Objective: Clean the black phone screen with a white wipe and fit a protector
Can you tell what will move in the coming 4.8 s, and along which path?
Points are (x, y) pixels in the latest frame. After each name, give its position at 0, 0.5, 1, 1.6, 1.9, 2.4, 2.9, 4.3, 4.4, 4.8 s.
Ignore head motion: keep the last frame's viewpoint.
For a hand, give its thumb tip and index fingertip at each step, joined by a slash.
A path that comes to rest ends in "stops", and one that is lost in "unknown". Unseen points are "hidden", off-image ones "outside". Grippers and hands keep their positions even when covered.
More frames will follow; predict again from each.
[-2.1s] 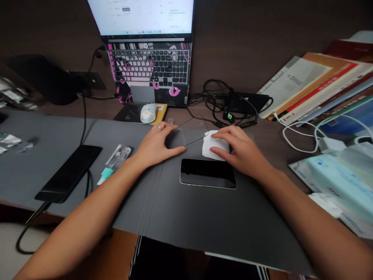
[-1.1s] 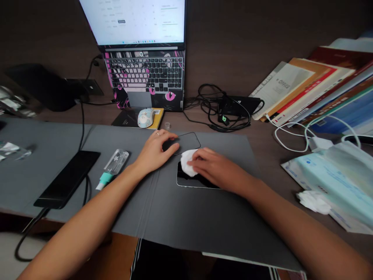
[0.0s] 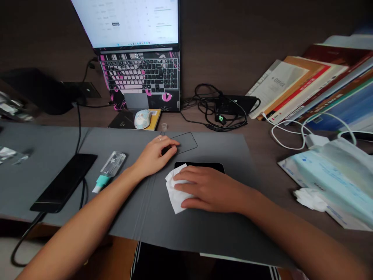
white folded wipe: (179, 188) (177, 184) (186, 175) (190, 171) (190, 176) (189, 185) (198, 174) (215, 181) stops
left hand: (176, 147)/(179, 145) (176, 148)/(180, 147) (177, 150)/(182, 150) (177, 151)/(182, 151) (178, 151)/(182, 151) (178, 152)/(182, 152) (180, 153)/(183, 154) (179, 153)/(182, 153) (179, 153)/(183, 152) (181, 158)/(186, 156)
right hand: (182, 202)/(177, 185) (181, 201)/(176, 182) (187, 183)/(185, 180) (192, 178)/(192, 179) (192, 182)/(192, 181) (191, 184)/(194, 184) (189, 184)/(197, 182) (194, 188)/(210, 185) (197, 188)/(210, 186) (200, 184)/(211, 187)

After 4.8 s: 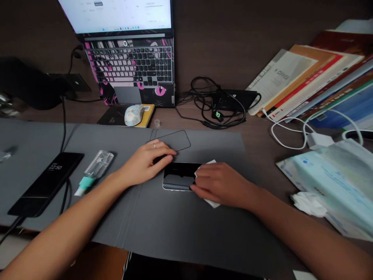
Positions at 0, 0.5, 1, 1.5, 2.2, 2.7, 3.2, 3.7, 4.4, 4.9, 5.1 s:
white folded wipe: (209, 184) (210, 187) (214, 180) (207, 185) (201, 173) (194, 175) (196, 175) (201, 177) (207, 178) stops
left hand: (171, 158)/(177, 157) (172, 159)/(176, 157) (173, 162)/(178, 160) (172, 162)/(177, 160) (170, 161)/(176, 159) (172, 165)/(178, 161) (174, 171)/(179, 163) (174, 172)/(179, 164) stops
right hand: (191, 186)/(203, 190) (195, 179)/(204, 187) (194, 184)/(204, 189) (195, 191)/(210, 193) (198, 178)/(193, 169) (198, 183)/(190, 178) (195, 185)/(190, 173) (197, 192)/(194, 173) (204, 191)/(202, 176) stops

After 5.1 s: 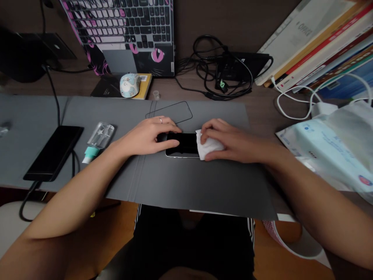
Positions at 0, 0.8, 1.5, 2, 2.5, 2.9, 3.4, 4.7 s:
white folded wipe: (209, 145) (194, 143) (185, 154) (183, 149) (180, 148) (176, 152) (177, 148) (179, 150)
left hand: (179, 142)/(182, 134) (177, 137)/(182, 132) (176, 131)/(182, 127) (176, 130)/(182, 126) (173, 125)/(181, 120) (174, 126)/(182, 119) (174, 126)/(183, 120) (174, 126)/(183, 123)
right hand: (206, 157)/(204, 146) (195, 161)/(186, 150) (193, 183)/(179, 156) (192, 185)/(175, 153) (188, 190)/(174, 152) (184, 189)/(169, 151) (182, 186)/(170, 146) (183, 187)/(170, 150)

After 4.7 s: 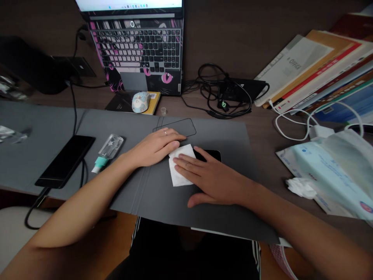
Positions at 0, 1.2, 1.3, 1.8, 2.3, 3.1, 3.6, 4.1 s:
white folded wipe: (182, 165) (182, 164) (183, 164) (181, 168) (180, 168) (180, 161) (178, 165) (192, 155)
right hand: (185, 203)/(174, 165) (185, 201)/(174, 165) (185, 200)/(174, 165) (184, 202)/(173, 169) (182, 204)/(172, 168) (180, 197)/(170, 165) (179, 200)/(169, 167) (190, 175)/(183, 159)

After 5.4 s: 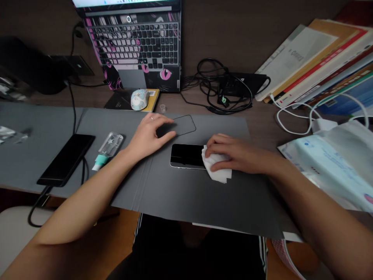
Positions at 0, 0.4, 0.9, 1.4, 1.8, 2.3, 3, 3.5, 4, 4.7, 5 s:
white folded wipe: (217, 165) (221, 160) (214, 131) (219, 127) stops
clear black-rimmed screen protector: (175, 127) (174, 127) (176, 128) (192, 138) (191, 145) (190, 153) (197, 154) stops
left hand: (175, 132)/(174, 124) (174, 138)/(172, 121) (173, 138)/(171, 121) (181, 161)/(183, 117) (191, 169)/(183, 114) (181, 161)/(183, 139) (179, 166)/(180, 146) stops
right hand: (210, 169)/(207, 161) (217, 161)/(212, 158) (219, 130)/(214, 123) (195, 182)/(195, 127) (195, 171)/(188, 139) (210, 166)/(198, 148) (208, 170)/(196, 152) stops

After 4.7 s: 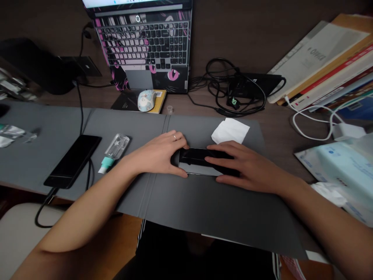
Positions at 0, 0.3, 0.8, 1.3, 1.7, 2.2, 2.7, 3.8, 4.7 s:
right hand: (218, 177)/(205, 159) (218, 176)/(205, 159) (218, 176)/(204, 160) (217, 177)/(204, 159) (217, 177)/(204, 160) (217, 178)/(204, 159) (260, 170)/(229, 161) (265, 185)/(214, 153) (233, 202)/(196, 144)

